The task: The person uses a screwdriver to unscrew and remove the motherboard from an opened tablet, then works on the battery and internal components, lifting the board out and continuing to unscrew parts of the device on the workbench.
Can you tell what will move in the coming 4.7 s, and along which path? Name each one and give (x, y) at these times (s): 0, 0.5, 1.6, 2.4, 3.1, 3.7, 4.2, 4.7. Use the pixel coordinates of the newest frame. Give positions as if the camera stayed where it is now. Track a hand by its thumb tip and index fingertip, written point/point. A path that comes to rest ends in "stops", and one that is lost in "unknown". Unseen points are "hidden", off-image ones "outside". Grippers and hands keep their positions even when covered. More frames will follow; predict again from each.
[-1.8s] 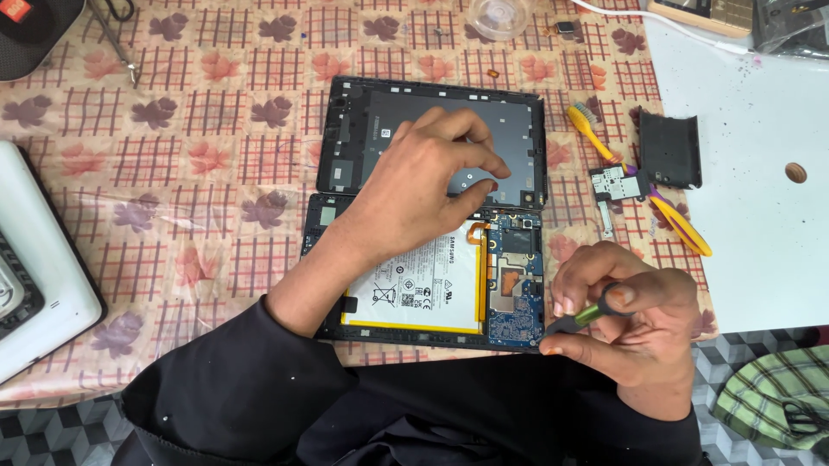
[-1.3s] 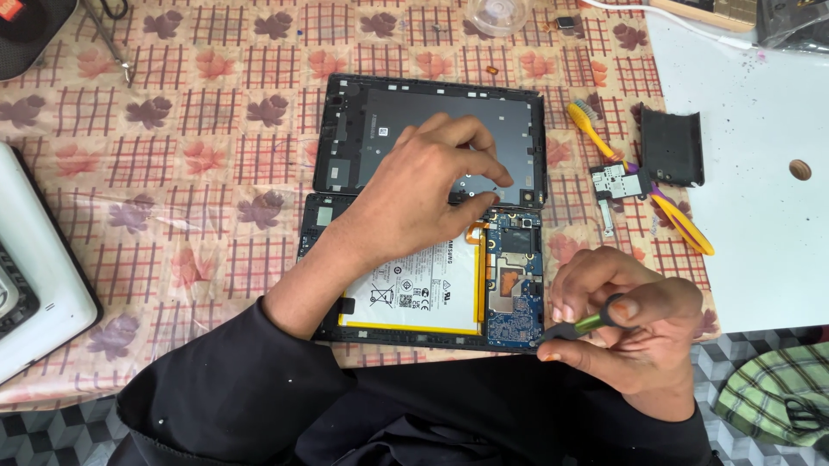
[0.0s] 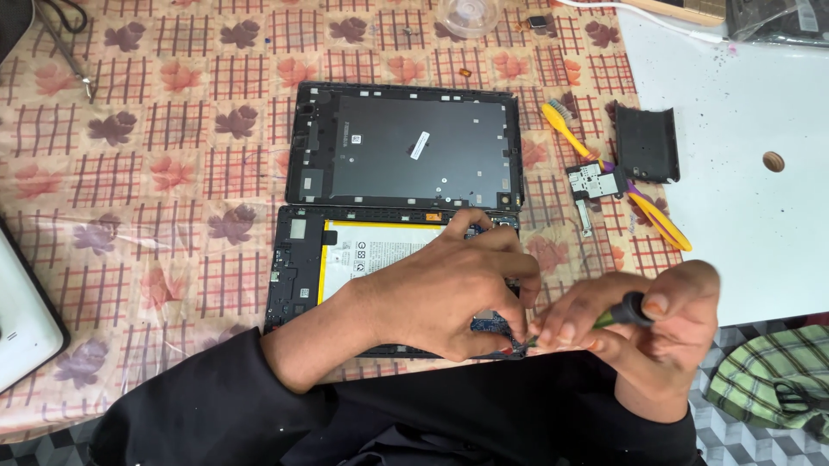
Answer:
black and green screwdriver: (591, 324) (575, 323) (613, 259) (630, 247) (600, 239) (586, 235) (596, 237) (598, 237)
left hand: (499, 357)/(508, 349) (500, 364)/(502, 351) (500, 352)/(502, 336) (438, 184)/(438, 176) (450, 237)/(446, 221) (472, 332)/(468, 249) (471, 367)/(471, 245) (470, 368)/(462, 257)
right hand: (589, 340)/(647, 294) (585, 339)/(640, 283) (635, 259)/(686, 212) (653, 249)/(704, 210) (606, 240)/(688, 229) (595, 229)/(666, 214) (613, 233)/(683, 214) (616, 236)/(682, 217)

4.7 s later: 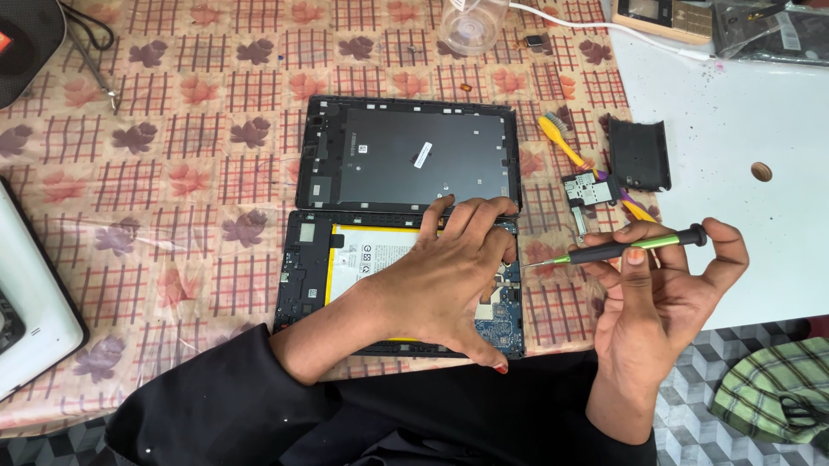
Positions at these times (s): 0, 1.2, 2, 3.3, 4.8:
black and green screwdriver: (617, 250) (616, 249) (618, 249) (556, 323) (571, 329)
blue motherboard: (500, 294) (499, 294) (498, 292) (495, 274) (516, 267)
left hand: (494, 376)/(485, 268) (493, 375)/(495, 257) (489, 368)/(499, 244) (461, 245)/(480, 201) (460, 257)/(466, 248)
right hand: (634, 248)/(697, 230) (639, 243)/(704, 227) (637, 248)/(702, 230) (512, 316)/(564, 261) (527, 313)/(592, 274)

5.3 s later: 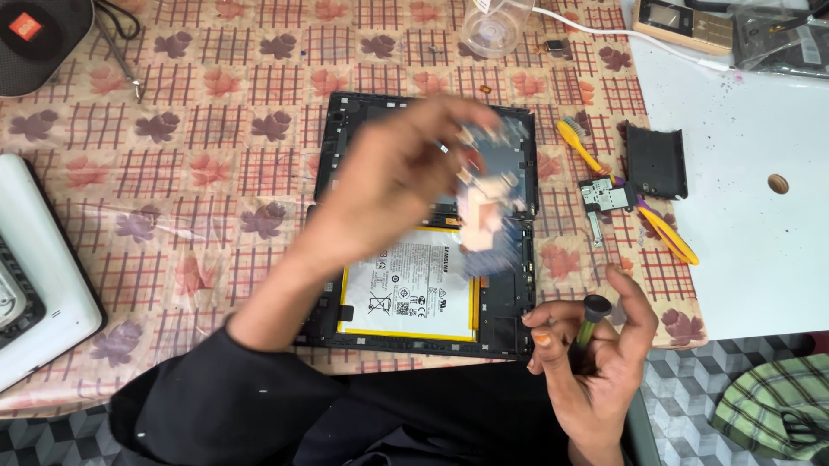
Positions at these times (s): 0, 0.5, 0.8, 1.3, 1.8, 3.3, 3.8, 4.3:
black and green screwdriver: (584, 334) (593, 334) (585, 347) (727, 297) (618, 234) (671, 261) (635, 259) (674, 354)
blue motherboard: (490, 207) (225, 193) (237, 222) (220, 217) stops
yellow and purple toothbrush: (624, 186) (624, 186) (624, 186) (624, 186) (624, 186) (622, 234) (594, 234) (604, 325)
silver and black metal shield bracket: (606, 197) (606, 197) (606, 197) (606, 197) (577, 201) (589, 220) stops
left hand: (452, 164)/(497, 126) (233, 117)/(246, 115) (235, 141)/(227, 150) (290, 137)/(287, 136) (330, 144)/(334, 139) (357, 175)/(364, 166) (388, 197)/(393, 189) (481, 295)/(495, 266)
right hand: (540, 329)/(610, 273) (552, 320)/(596, 273) (557, 326)/(599, 290) (671, 264)/(681, 252) (593, 236)/(606, 211) (641, 251)/(641, 224) (632, 259)/(610, 226) (648, 326)/(616, 312)

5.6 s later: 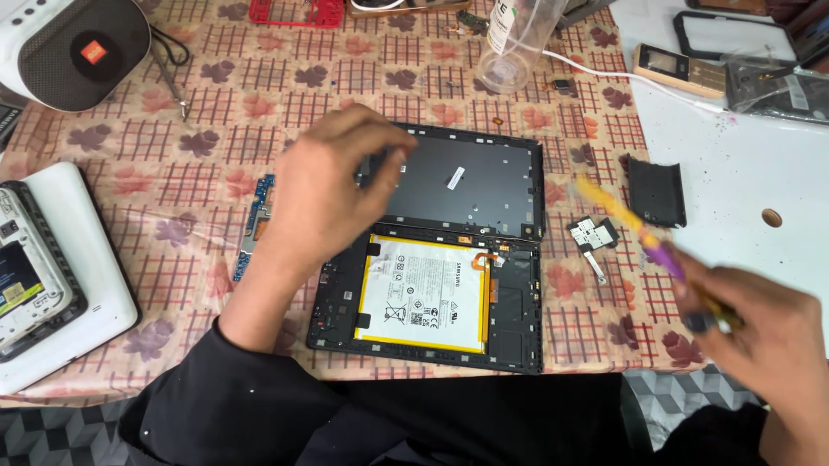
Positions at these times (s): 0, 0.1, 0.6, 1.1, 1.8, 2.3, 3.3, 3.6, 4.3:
black and green screwdriver: (716, 318) (701, 269) (621, 184) (625, 180) (627, 185) (590, 218) (564, 217) (561, 215) (543, 227)
blue motherboard: (255, 229) (259, 229) (270, 230) (279, 271) (282, 276) (430, 251) (543, 279) (546, 288) (519, 301)
yellow and purple toothbrush: (661, 252) (656, 214) (588, 160) (573, 170) stops
left hand: (395, 153)/(402, 147) (369, 147)/(375, 140) (287, 225)/(272, 175) (297, 226)/(282, 200) (287, 221)/(292, 201) (441, 188)/(447, 149) (477, 260)/(492, 242) (475, 264)/(481, 254) (482, 289)/(488, 262)
right hand: (683, 293)/(672, 259) (687, 264)/(678, 219) (613, 191)/(609, 164) (615, 183)/(618, 173) (618, 182)/(622, 174) (538, 228)/(522, 198) (541, 248)/(522, 227) (539, 255)/(521, 229) (518, 269)/(515, 239)

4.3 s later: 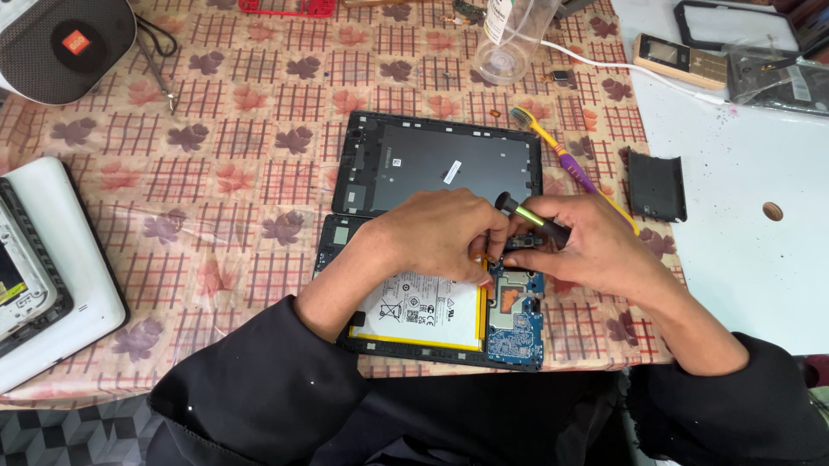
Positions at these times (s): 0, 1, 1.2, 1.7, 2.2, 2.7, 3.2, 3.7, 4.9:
black and green screwdriver: (540, 223) (525, 229) (523, 230) (522, 228) (521, 225) (521, 224) (520, 224) (524, 223) (574, 174)
left hand: (479, 287)/(484, 259) (481, 317)/(470, 295) (484, 316)/(476, 289) (479, 317)/(476, 294) (483, 330)/(480, 294) (471, 337)/(480, 293) (475, 331)/(468, 307) (475, 337)/(478, 303) (486, 313)/(472, 273)
right hand: (515, 265)/(513, 235) (505, 263)/(514, 250) (504, 263)/(512, 247) (500, 263)/(512, 247) (500, 262)/(509, 243) (500, 264)/(509, 243) (498, 263)/(505, 243) (501, 255)/(503, 239) (551, 187)/(548, 184)

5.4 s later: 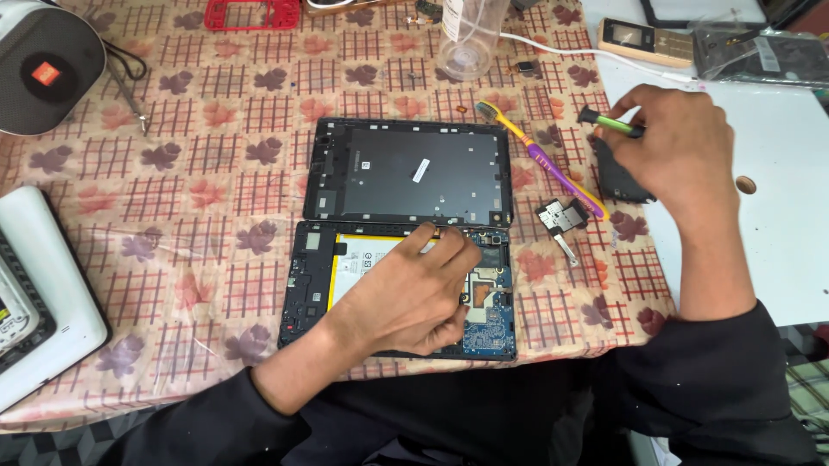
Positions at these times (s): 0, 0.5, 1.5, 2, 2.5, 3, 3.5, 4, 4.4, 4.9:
black and green screwdriver: (622, 127) (591, 166) (523, 214) (501, 216) (506, 207) (506, 212) (504, 224) (507, 226) stops
silver and black metal shield bracket: (561, 217) (561, 217) (506, 236) (488, 253) (486, 244) (485, 246) (485, 256) stops
left hand: (461, 307)/(434, 288) (446, 302)/(442, 273) (448, 266)/(459, 252) (447, 267)/(458, 252) (445, 270)/(456, 256) (444, 262)/(459, 244) (460, 280)/(462, 259) (471, 297)/(462, 263) (473, 298)/(455, 275) (475, 296)/(461, 261)
right hand: (604, 132)/(620, 116) (565, 212)/(570, 183) (515, 256)/(494, 219) (487, 247)/(477, 227) (496, 238)/(483, 221) (495, 246)/(485, 225) (493, 256)/(484, 233) (496, 256)/(483, 232) (499, 272)/(491, 234) (506, 260)/(491, 230)

